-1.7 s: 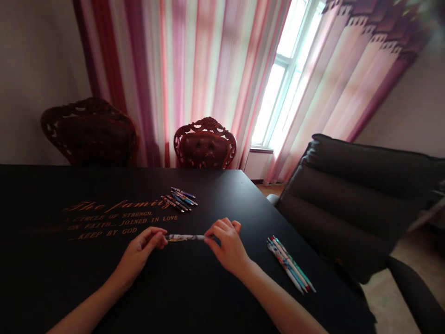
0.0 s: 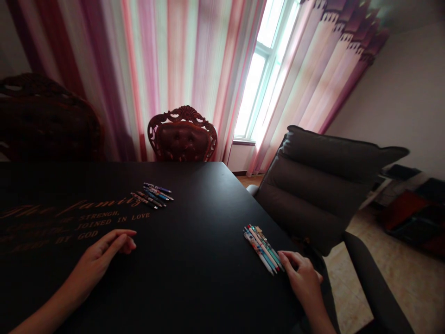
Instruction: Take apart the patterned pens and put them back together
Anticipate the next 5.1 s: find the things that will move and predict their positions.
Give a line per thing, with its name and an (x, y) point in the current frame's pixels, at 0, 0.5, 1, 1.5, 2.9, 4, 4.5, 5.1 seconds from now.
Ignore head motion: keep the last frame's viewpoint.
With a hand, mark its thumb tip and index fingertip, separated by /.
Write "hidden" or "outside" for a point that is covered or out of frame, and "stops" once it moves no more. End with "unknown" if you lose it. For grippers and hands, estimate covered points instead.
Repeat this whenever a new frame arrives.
light patterned pen: (270, 249) (260, 237) stops
dark patterned pen barrel: (146, 200) (146, 200) (146, 200) (146, 200) (141, 201) (151, 245) (147, 243) (146, 239)
left hand: (129, 235)/(134, 234) (126, 235)/(134, 237) (123, 236)/(132, 239) (122, 236)/(131, 239) (121, 234)/(127, 237) (126, 239)/(124, 261) (132, 241)/(136, 247) (131, 238)/(134, 244)

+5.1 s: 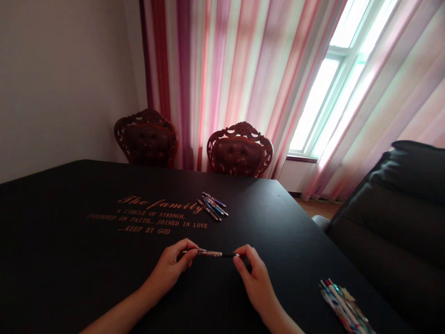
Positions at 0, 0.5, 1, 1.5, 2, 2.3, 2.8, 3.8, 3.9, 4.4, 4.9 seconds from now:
dark patterned pen barrel: (208, 252) (208, 252) (209, 253) (209, 254) (203, 249) (197, 251) (196, 250) (206, 252) stops
black pen grip section: (230, 255) (230, 255) (231, 256) (231, 258) (249, 254) (251, 254) (249, 254) (239, 260) (238, 260) (250, 249) (240, 257)
pen ink refill: hidden hidden hidden hidden (230, 252) (237, 253) (235, 254) (219, 264) (218, 265) (216, 261) (214, 260)
left hand: (199, 249)/(199, 254) (199, 249)/(199, 254) (199, 249)/(199, 254) (200, 249)/(199, 254) (196, 246)/(197, 248) (196, 252)/(197, 247) (192, 245)/(196, 232) (204, 267)/(205, 259) (204, 269)/(204, 267) (198, 262)/(201, 258) (200, 261)/(207, 257)
right hand: (235, 256)/(235, 259) (237, 253)/(234, 260) (235, 255)/(232, 258) (233, 258)/(231, 255) (248, 251)/(244, 252) (250, 250)/(247, 251) (249, 250)/(246, 252) (239, 258)/(237, 258) (238, 260)/(237, 260) (248, 251)/(247, 249) (239, 258)/(238, 256)

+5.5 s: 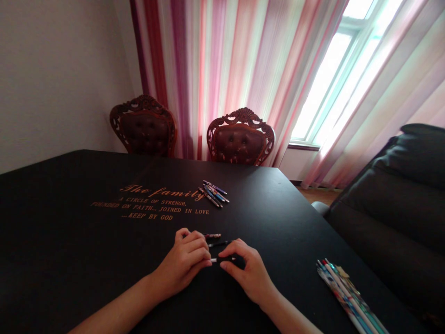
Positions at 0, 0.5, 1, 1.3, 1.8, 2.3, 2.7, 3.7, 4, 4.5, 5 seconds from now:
black pen grip section: (224, 259) (223, 260) (222, 260) (221, 261) (219, 253) (218, 269) (218, 278) (220, 278) (215, 262) hidden hidden
white pen tip tube: hidden hidden hidden hidden (231, 251) (229, 263) (227, 267) (230, 270) (228, 262) hidden hidden
left hand: (211, 260)/(211, 265) (211, 259)/(209, 266) (211, 260)/(209, 267) (211, 260)/(209, 267) (210, 256)/(209, 262) (214, 284)/(219, 263) (216, 296)/(228, 266) (216, 286)/(233, 277) (211, 268)/(216, 245) (215, 277)/(212, 275) (216, 279)/(209, 281)
right hand: (222, 263)/(221, 259) (219, 264)/(220, 261) (217, 265)/(218, 262) (216, 265)/(217, 261) (227, 255)/(226, 250) (224, 270)/(224, 265) (224, 279)/(224, 270) (223, 287)/(223, 277) (219, 272)/(225, 263) (215, 271)/(224, 287) (215, 276)/(224, 295)

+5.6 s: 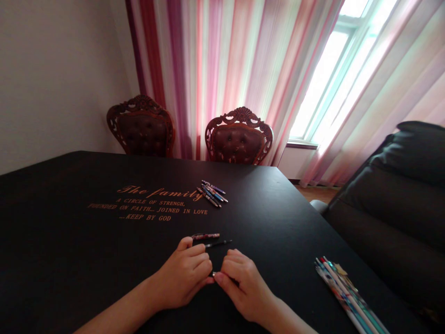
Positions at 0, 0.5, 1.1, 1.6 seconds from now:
black pen grip section: (209, 275) (207, 271) (211, 251) (215, 253)
white pen tip tube: (216, 274) (220, 271) (235, 244) (230, 252)
left hand: (213, 277)/(204, 280) (211, 275)/(204, 278) (207, 261)/(210, 260) (192, 231)/(197, 224)
right hand: (217, 274)/(231, 291) (222, 273)/(232, 286) (242, 245)/(242, 252) (250, 233)/(244, 230)

